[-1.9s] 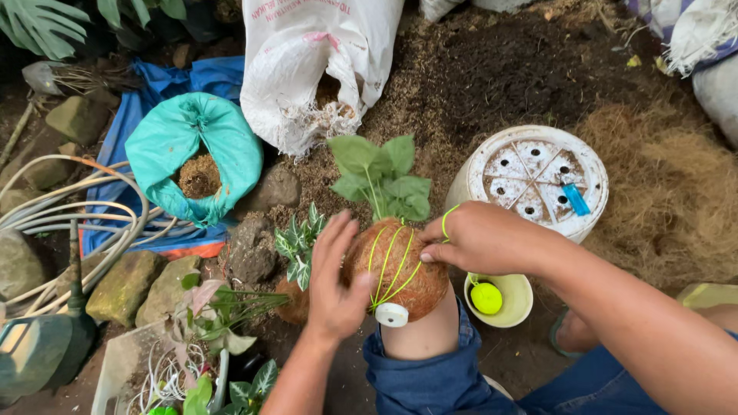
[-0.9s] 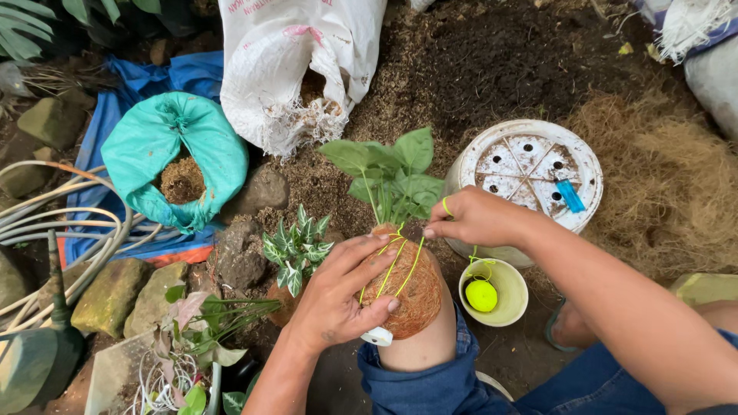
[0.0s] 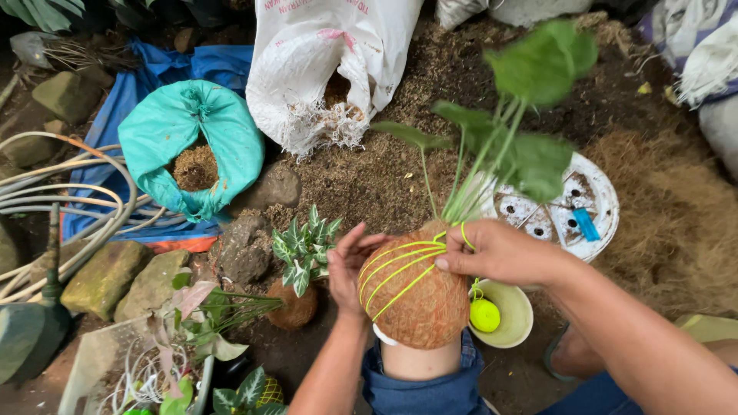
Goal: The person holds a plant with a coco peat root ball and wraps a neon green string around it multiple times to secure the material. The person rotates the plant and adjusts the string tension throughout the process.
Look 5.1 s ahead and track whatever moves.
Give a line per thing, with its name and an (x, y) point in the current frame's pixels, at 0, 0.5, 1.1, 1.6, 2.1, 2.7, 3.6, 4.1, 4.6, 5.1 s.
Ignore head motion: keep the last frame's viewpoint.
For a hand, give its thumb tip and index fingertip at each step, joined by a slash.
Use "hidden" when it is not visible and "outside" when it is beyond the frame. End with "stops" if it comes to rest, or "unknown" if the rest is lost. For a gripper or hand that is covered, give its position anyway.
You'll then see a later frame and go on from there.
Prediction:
leafy plant with coco peat root ball: (417, 282) (417, 284) (415, 290) (408, 290) (411, 282) (408, 304) (401, 270) (399, 266) (391, 254) (418, 250)
neon green string: (444, 248) (436, 276) (432, 275) (424, 271) (426, 278) (432, 310) (429, 299) (449, 307) (421, 290) (431, 278)
left hand: (326, 249)/(364, 222) (438, 323)/(386, 241) (425, 331)/(377, 246) (353, 272)/(384, 234) (422, 295)/(402, 239) (399, 306)/(405, 285) (391, 239)/(379, 224) (386, 230)/(385, 222) (364, 218)/(378, 214) (405, 271)/(382, 225)
right hand: (437, 265)/(456, 268) (448, 286)/(477, 272) (446, 269)/(451, 266) (435, 264)/(461, 279) (437, 273)/(475, 281) (462, 289)/(456, 276) (438, 308)/(449, 321) (463, 315)/(470, 332) (428, 295)/(434, 308) (437, 283)/(449, 297)

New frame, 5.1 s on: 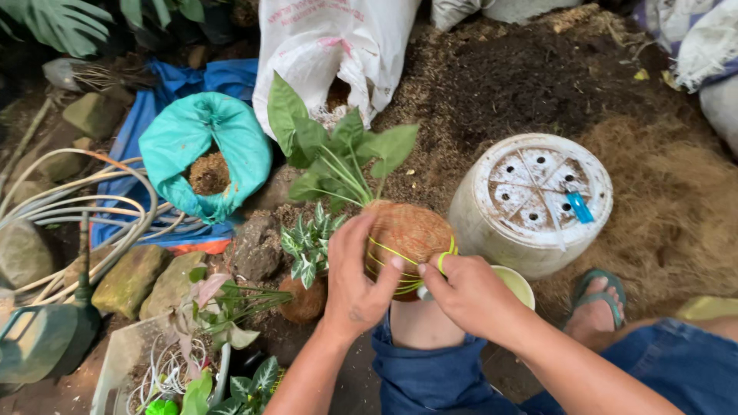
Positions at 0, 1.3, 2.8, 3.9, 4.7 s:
leafy plant with coco peat root ball: (404, 240) (408, 245) (413, 243) (395, 254) (413, 261)
neon green string: (417, 265) (457, 298) (456, 290) (424, 262) (449, 242)
left hand: (391, 259)/(370, 218) (394, 252)/(403, 229) (392, 244)/(402, 226) (359, 293)/(343, 248) (418, 286)/(416, 233)
right hand: (422, 269)/(435, 283) (475, 316)/(484, 323) (469, 302)/(484, 314) (435, 259)/(431, 237) (472, 232)/(500, 221)

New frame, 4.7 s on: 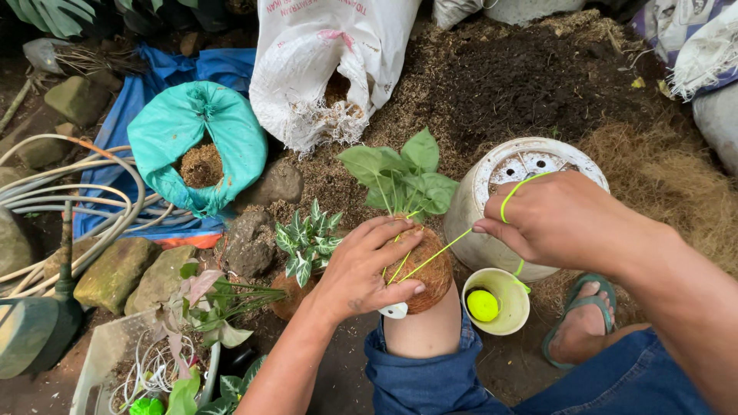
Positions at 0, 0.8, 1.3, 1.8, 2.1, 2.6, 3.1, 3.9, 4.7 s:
leafy plant with coco peat root ball: (413, 263) (409, 263) (399, 269) (405, 253) (398, 266) (397, 273) (391, 278) (403, 273) (396, 263)
neon green string: (452, 244) (424, 247) (423, 253) (408, 254) (421, 259) (428, 264) (418, 262) (437, 258) (422, 268)
left hand: (418, 289)/(417, 234) (412, 294)/(404, 237) (321, 313)/(336, 249) (430, 304)/(382, 234) (412, 312)/(373, 242) (402, 319)/(367, 251) (372, 295)/(361, 242) (407, 281)/(388, 225) (371, 256)/(379, 222)
right hand: (477, 236)/(505, 225) (430, 240)/(434, 241) (431, 248)/(444, 253) (406, 279)/(424, 274) (435, 263)/(458, 256) (443, 260)/(451, 259) (424, 256)/(425, 252) (460, 263)/(481, 262) (434, 271)/(447, 291)

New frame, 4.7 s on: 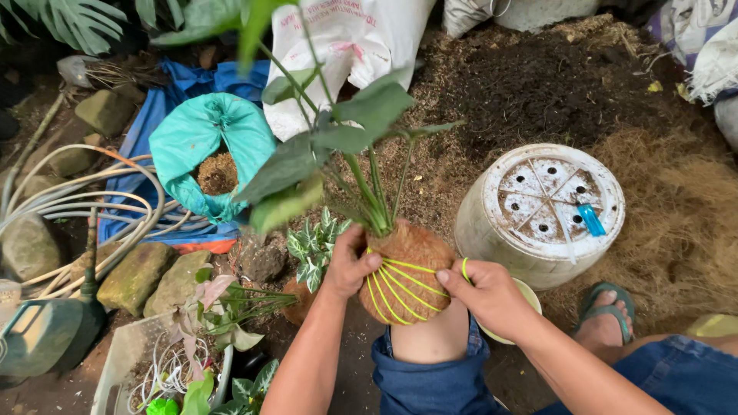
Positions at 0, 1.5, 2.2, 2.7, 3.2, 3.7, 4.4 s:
leafy plant with coco peat root ball: (405, 265) (398, 251) (425, 241) (430, 248) (416, 243) (420, 243) (422, 242)
neon green string: (431, 271) (417, 286) (458, 277) (486, 311) (467, 320) (460, 301) (449, 273)
left hand: (380, 258)/(389, 224) (368, 213)/(392, 205) (435, 268)/(441, 229) (426, 265)/(429, 225) (395, 246)/(406, 222) (394, 242)/(408, 223) (413, 272)/(404, 211)
right hand: (443, 274)/(455, 295) (428, 291)/(447, 305) (445, 292)/(460, 304) (496, 393)/(527, 358) (489, 345)/(495, 352) (481, 311)/(494, 327) (461, 272)/(465, 279)

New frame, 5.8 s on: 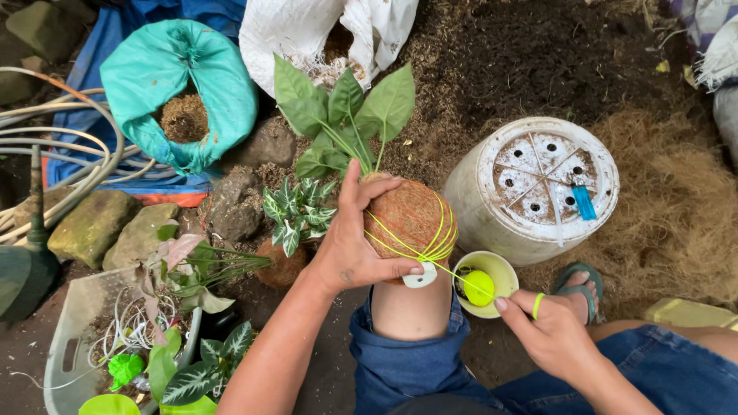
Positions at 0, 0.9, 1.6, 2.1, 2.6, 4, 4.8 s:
leafy plant with coco peat root ball: (406, 221) (418, 222) (412, 219) (398, 215) (404, 230) (421, 249) (401, 264)
neon green string: (467, 282) (499, 331) (457, 286) (432, 247) (437, 237) (433, 235) (429, 247)
left hand: (417, 272)/(354, 161) (425, 273)/(403, 177) (409, 263)/(400, 186) (392, 248)/(376, 179) (365, 267)/(346, 209) (415, 290)/(418, 235) (323, 201)/(353, 188)
right hand: (497, 303)/(509, 319) (538, 395)/(553, 387) (476, 301)/(485, 313) (445, 245)/(441, 238) (457, 232)/(446, 216) (440, 230)/(442, 232) (430, 260)/(443, 253)

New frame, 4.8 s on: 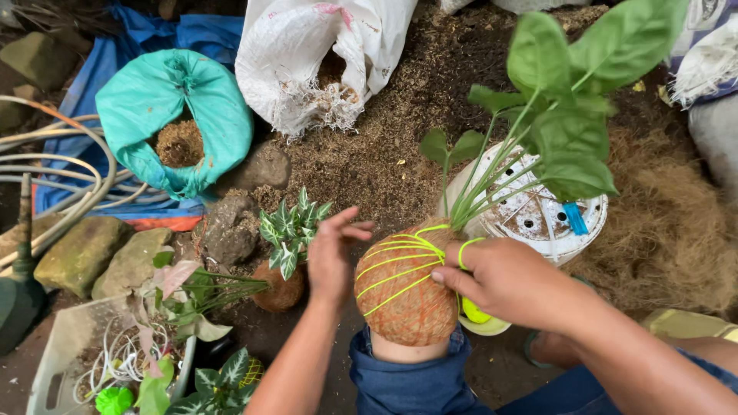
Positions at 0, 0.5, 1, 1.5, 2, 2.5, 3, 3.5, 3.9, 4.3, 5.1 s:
leafy plant with coco peat root ball: (408, 282) (416, 281) (412, 285) (395, 282) (417, 264) (401, 261) (402, 259) (387, 245) (420, 246) (438, 240) (440, 242)
neon green string: (436, 265) (451, 274) (438, 267) (423, 260) (427, 267) (459, 303) (439, 285) (412, 279) (429, 274) (464, 280) (457, 289)
left hand: (328, 219)/(357, 205) (431, 309)/(385, 222) (421, 320)/(386, 228) (339, 240)/(362, 216) (410, 276)/(380, 222) (400, 239)/(390, 215) (391, 236)/(389, 213) (344, 209)/(370, 196) (382, 238)/(372, 212) (437, 250)/(437, 213) (424, 235)/(426, 202)
right hand: (438, 278)/(450, 271) (471, 280)/(490, 266) (477, 255)/(467, 246) (441, 254)/(436, 250) (439, 270)/(449, 290) (485, 322)/(501, 328) (454, 293)/(467, 307) (424, 283)/(430, 290) (437, 280)/(449, 292) (451, 297)/(476, 311) (474, 301)/(485, 313)

